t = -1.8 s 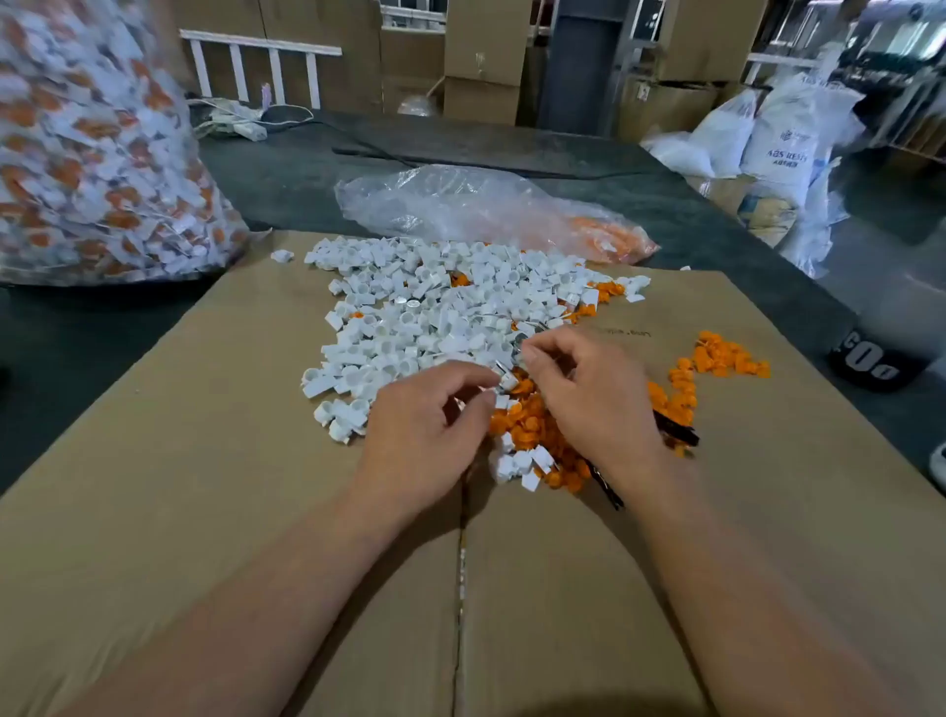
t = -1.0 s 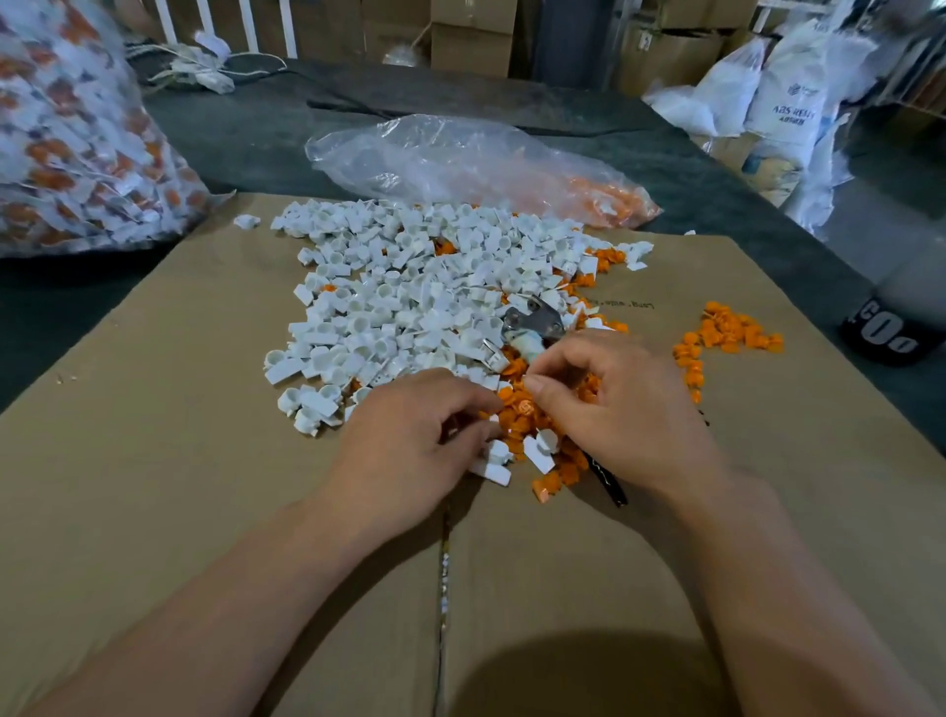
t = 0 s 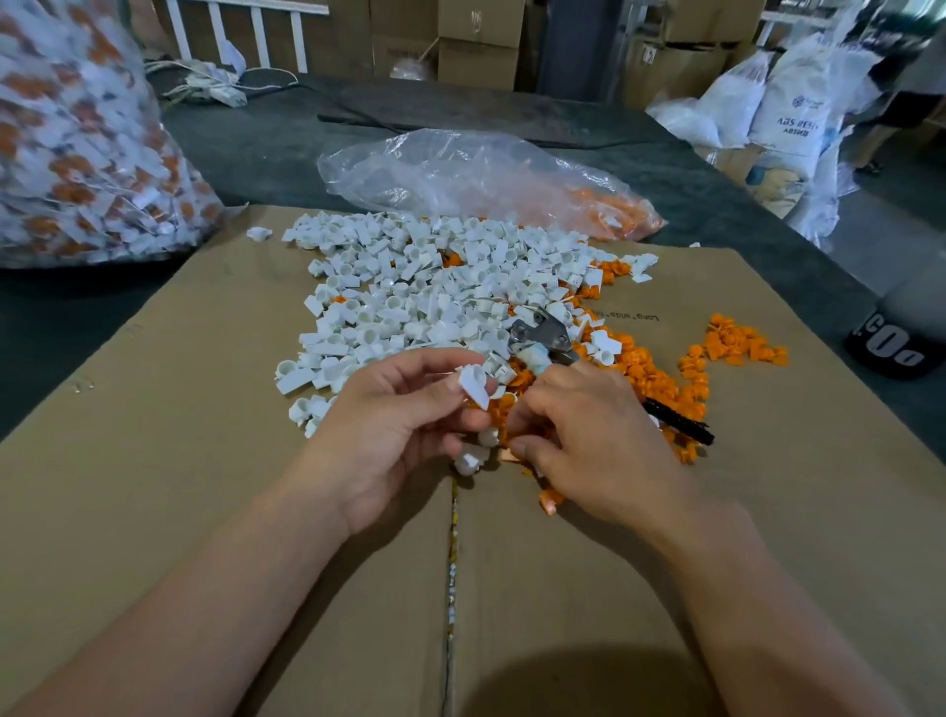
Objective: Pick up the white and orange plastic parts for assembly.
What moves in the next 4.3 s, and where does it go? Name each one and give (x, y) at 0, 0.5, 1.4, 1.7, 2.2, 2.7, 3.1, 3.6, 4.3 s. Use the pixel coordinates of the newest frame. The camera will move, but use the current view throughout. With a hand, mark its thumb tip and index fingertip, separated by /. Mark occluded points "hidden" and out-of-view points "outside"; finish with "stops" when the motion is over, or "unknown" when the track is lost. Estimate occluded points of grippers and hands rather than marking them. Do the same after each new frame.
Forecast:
small white plastic part: (475, 384) (476, 371) (482, 395) (488, 404) (488, 417) (471, 389) (466, 385) (464, 402) (458, 392)
small orange plastic part: hidden (513, 404) (500, 384) (504, 396) (501, 407) (489, 396) (485, 396) (487, 415) (480, 408)
left hand: (468, 390)/(493, 369) (467, 397)/(480, 361) (487, 409)/(503, 376) (493, 408)/(510, 383) (491, 420)/(508, 390) (491, 405)/(505, 368) (483, 405)/(491, 389) (488, 426)/(493, 411) (481, 420)/(474, 413)
right hand: (495, 436)/(497, 422) (502, 400)/(500, 389) (500, 384)/(498, 370) (498, 394)/(490, 391) (497, 402)/(485, 392) (487, 395)/(478, 360) (467, 408)/(466, 340) (468, 431)/(471, 359) (469, 445)/(469, 365)

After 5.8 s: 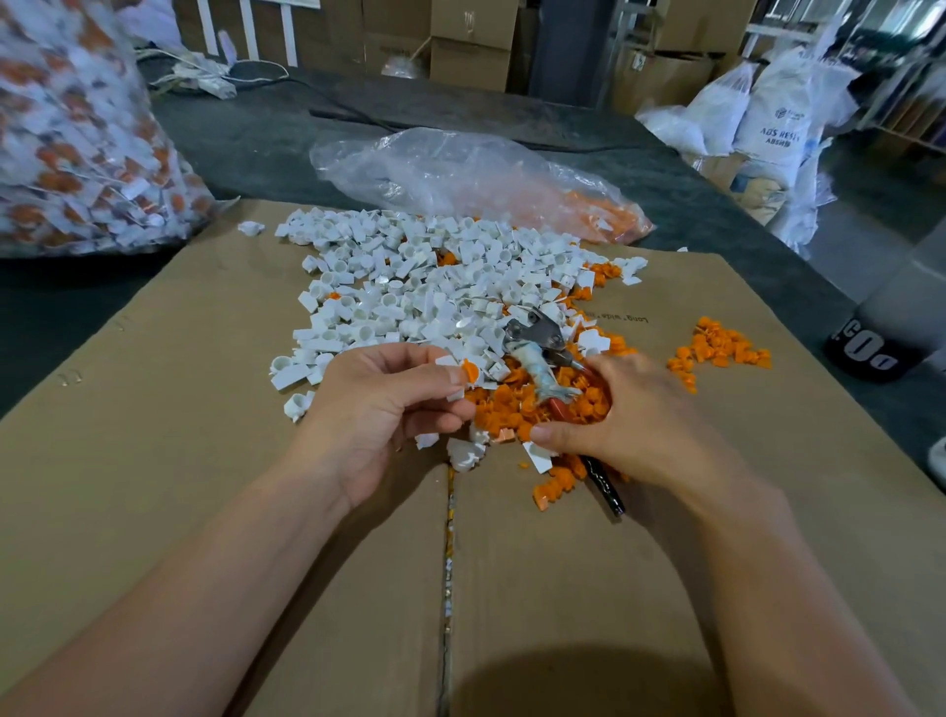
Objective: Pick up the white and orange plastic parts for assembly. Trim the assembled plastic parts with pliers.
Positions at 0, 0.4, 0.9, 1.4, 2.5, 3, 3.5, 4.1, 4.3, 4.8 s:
metal pliers with red and black handles and cloth wrap: (571, 378) (577, 373) (594, 305) (570, 315) (527, 368) (517, 371) (512, 374) (593, 333) (611, 356) (613, 365)
small white plastic part: (448, 365) (446, 353) (414, 317) (417, 318) (409, 309) (405, 312) (402, 320) (277, 288) (235, 327) (251, 339)
small orange plastic part: (469, 371) (465, 359) (436, 317) (441, 318) (432, 309) (426, 315) (423, 323) (302, 291) (255, 329) (255, 343)
left hand: (468, 385)/(457, 373) (467, 374)/(456, 360) (445, 338)/(438, 328) (448, 332)/(440, 327) (446, 322)/(439, 320) (438, 326)/(429, 320) (427, 329)/(421, 328) (297, 297)/(303, 267) (235, 332)/(243, 287) (233, 347)/(251, 308)
right hand: (525, 426)/(580, 339) (553, 397)/(589, 362) (587, 345)/(569, 279) (561, 353)/(567, 269) (519, 403)/(505, 360) (510, 410)/(509, 390) (504, 414)/(505, 401) (566, 361)/(578, 307) (569, 382)/(607, 318) (559, 386)/(608, 323)

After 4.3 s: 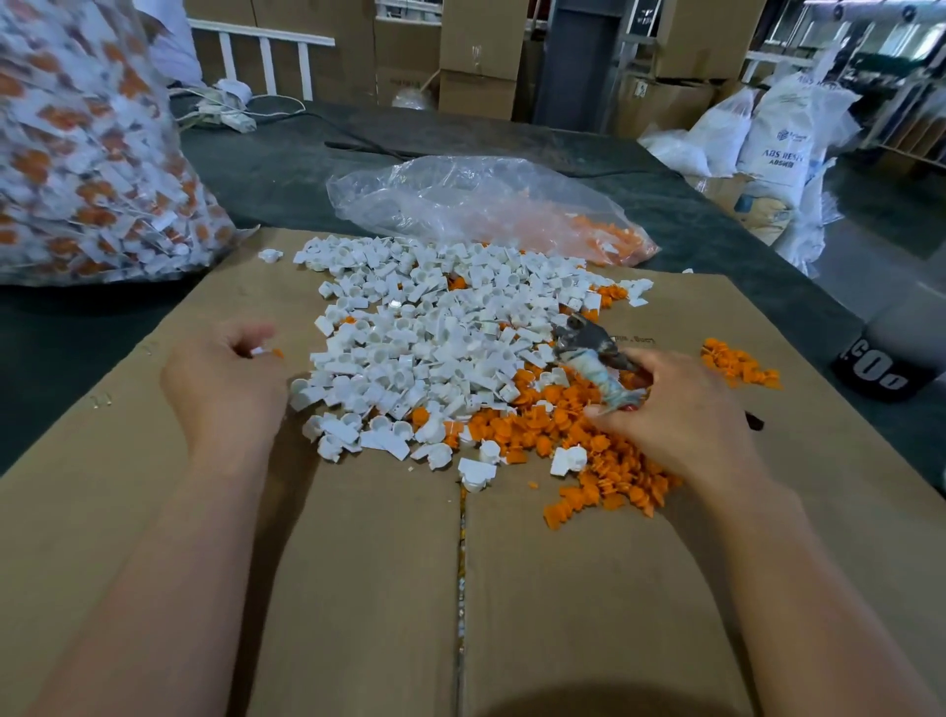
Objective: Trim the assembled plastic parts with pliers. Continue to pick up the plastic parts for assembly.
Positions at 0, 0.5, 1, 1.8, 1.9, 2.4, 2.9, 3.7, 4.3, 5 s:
metal pliers with red and black handles and cloth wrap: (618, 377) (621, 386) (614, 389) (623, 398) stops
small white plastic part: (259, 352) (272, 363) (264, 375) stops
small orange plastic part: (276, 353) (277, 367) (278, 382) stops
small white plastic part: hidden hidden hidden hidden hidden (467, 389) (484, 390) (478, 389) (485, 401) (478, 387)
small orange plastic part: hidden hidden hidden hidden hidden hidden (525, 371) (497, 391) (498, 406) (495, 388)
left hand: (256, 356)/(265, 313) (254, 370)/(271, 332) (454, 402)/(451, 386) (471, 381)/(481, 356) (473, 380)/(484, 347) (477, 387)/(483, 331) (500, 412)/(488, 373) (498, 411)/(503, 358) (492, 421)/(511, 376) (497, 402)/(500, 360)
right hand: (578, 403)/(614, 339) (568, 406)/(614, 345) (565, 403)/(607, 351) (513, 398)/(504, 372) (509, 410)/(489, 384) (514, 398)/(493, 369) (529, 366)/(500, 347) (502, 384)/(492, 374) (496, 397)/(510, 426) (488, 396)/(483, 360)

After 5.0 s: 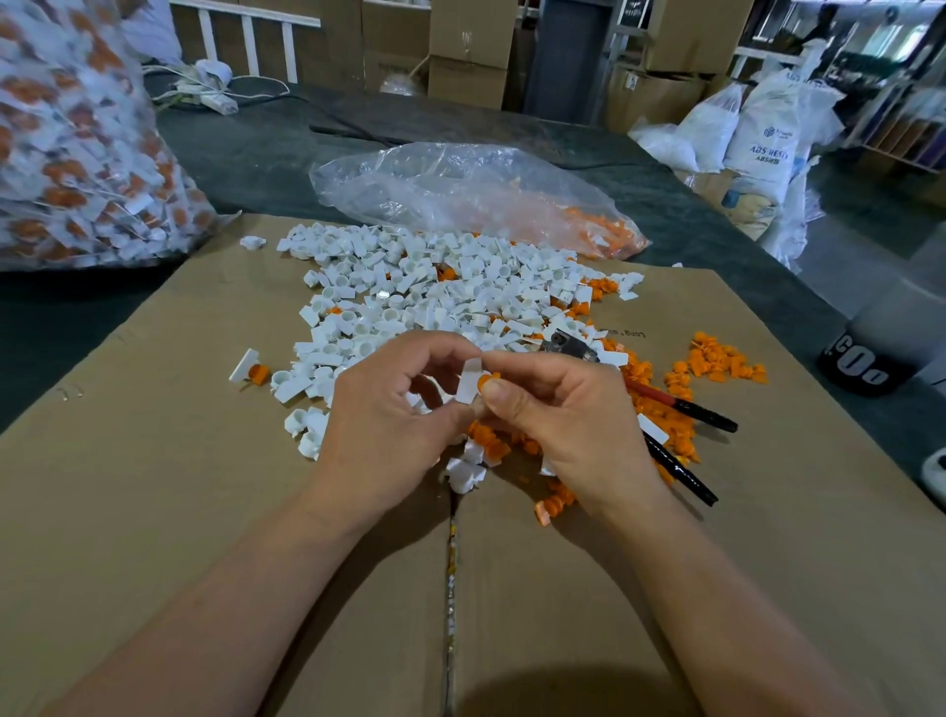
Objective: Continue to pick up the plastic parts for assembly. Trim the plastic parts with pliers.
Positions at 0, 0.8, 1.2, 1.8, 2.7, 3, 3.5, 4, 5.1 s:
metal pliers with red and black handles and cloth wrap: (621, 393) (621, 393) (621, 393) (621, 393) (621, 393) (621, 393) (621, 393) (614, 392) (523, 378)
small white plastic part: (469, 381) (463, 375) (460, 381) (454, 382) (470, 388) (472, 392) (460, 379) (457, 375) (415, 336)
small orange plastic part: (486, 383) (480, 387) (479, 394) (473, 394) (487, 404) (489, 409) (479, 391) (476, 386) (434, 335)
left hand: (488, 397)/(492, 354) (480, 393)/(474, 382) (482, 405)/(471, 399) (474, 405)/(461, 397) (487, 407)/(476, 399) (484, 409)/(476, 405) (480, 400)/(470, 393) (475, 398)/(464, 379) (438, 341)/(429, 342)
right hand: (479, 390)/(474, 354) (479, 405)/(476, 361) (477, 406)/(473, 348) (470, 413)/(466, 356) (492, 392)/(476, 382) (488, 399)/(477, 391) (557, 347)/(556, 334) (596, 438)/(630, 361) (536, 420)/(525, 348)

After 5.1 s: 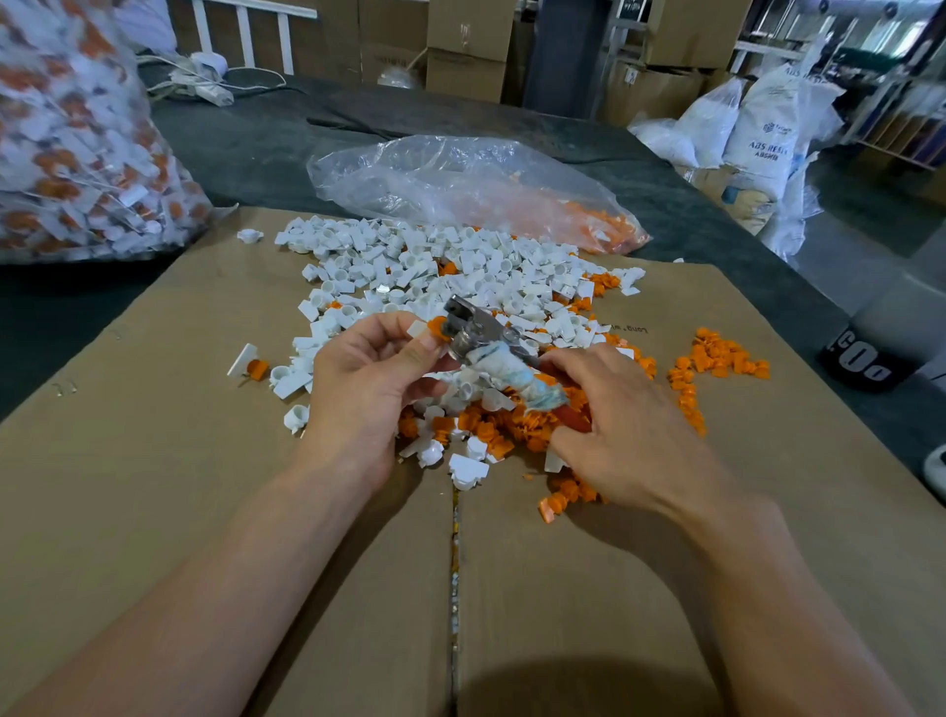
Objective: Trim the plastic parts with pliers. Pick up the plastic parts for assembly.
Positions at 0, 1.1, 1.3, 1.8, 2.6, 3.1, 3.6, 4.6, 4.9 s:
metal pliers with red and black handles and cloth wrap: (526, 373) (521, 378) (527, 371) (615, 353) (611, 377) (612, 377) (626, 391) stops
small white plastic part: (418, 330) (411, 332) (410, 320) (266, 324) (260, 355) (255, 376) stops
small orange plastic part: (438, 328) (431, 333) (433, 321) (279, 335) (274, 359) (271, 375) stops
small white plastic part: hidden hidden hidden hidden hidden (407, 361) (441, 362) (460, 384) (485, 392)
small orange plastic part: hidden hidden hidden hidden hidden hidden hidden (476, 386) (495, 383)
left hand: (440, 336)/(430, 336) (435, 339)/(426, 338) (434, 322)/(417, 318) (250, 333)/(270, 300) (371, 350)/(378, 342) (412, 320)/(420, 307) (444, 359)/(449, 327) (476, 399)/(490, 364) (482, 406)/(504, 365)
right hand: (538, 416)/(528, 343) (539, 422)/(531, 412) (537, 410)/(525, 386) (581, 393)/(625, 324) (575, 410)/(620, 350) (572, 406)/(612, 350) (465, 422)/(473, 384) (482, 388)/(471, 381) (501, 379)/(484, 369)

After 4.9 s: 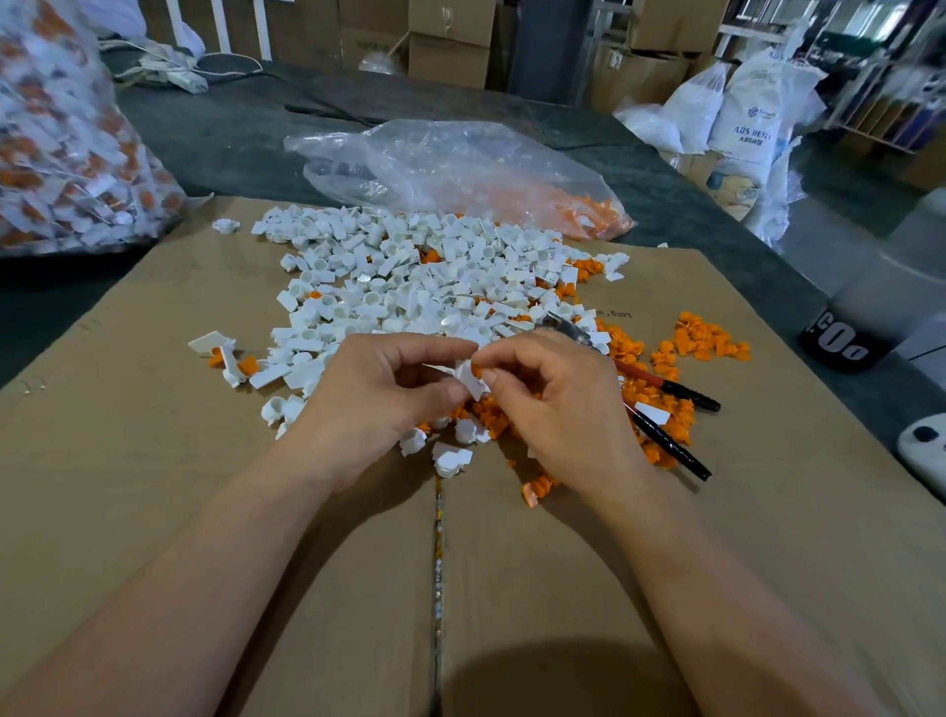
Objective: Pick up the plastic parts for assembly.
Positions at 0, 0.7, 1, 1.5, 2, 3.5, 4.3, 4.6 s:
small white plastic part: (467, 378) (472, 384) (475, 388) (459, 357) (460, 367) (445, 361) (447, 368) (449, 370)
small orange plastic part: (477, 370) (485, 385) (487, 388) (477, 361) (474, 373) (465, 377) (468, 383) (470, 385)
left hand: (464, 392)/(485, 350) (475, 393)/(499, 354) (477, 396)/(502, 354) (469, 377)/(476, 342) (466, 377)/(484, 351) (463, 381)/(459, 371) (468, 393)/(464, 388) (468, 395)/(464, 387)
right hand: (483, 365)/(466, 356) (481, 380)/(505, 350) (481, 381)/(508, 354) (474, 364)/(470, 327) (464, 385)/(466, 351) (453, 409)/(466, 327) (458, 405)/(454, 358) (464, 400)/(454, 360)

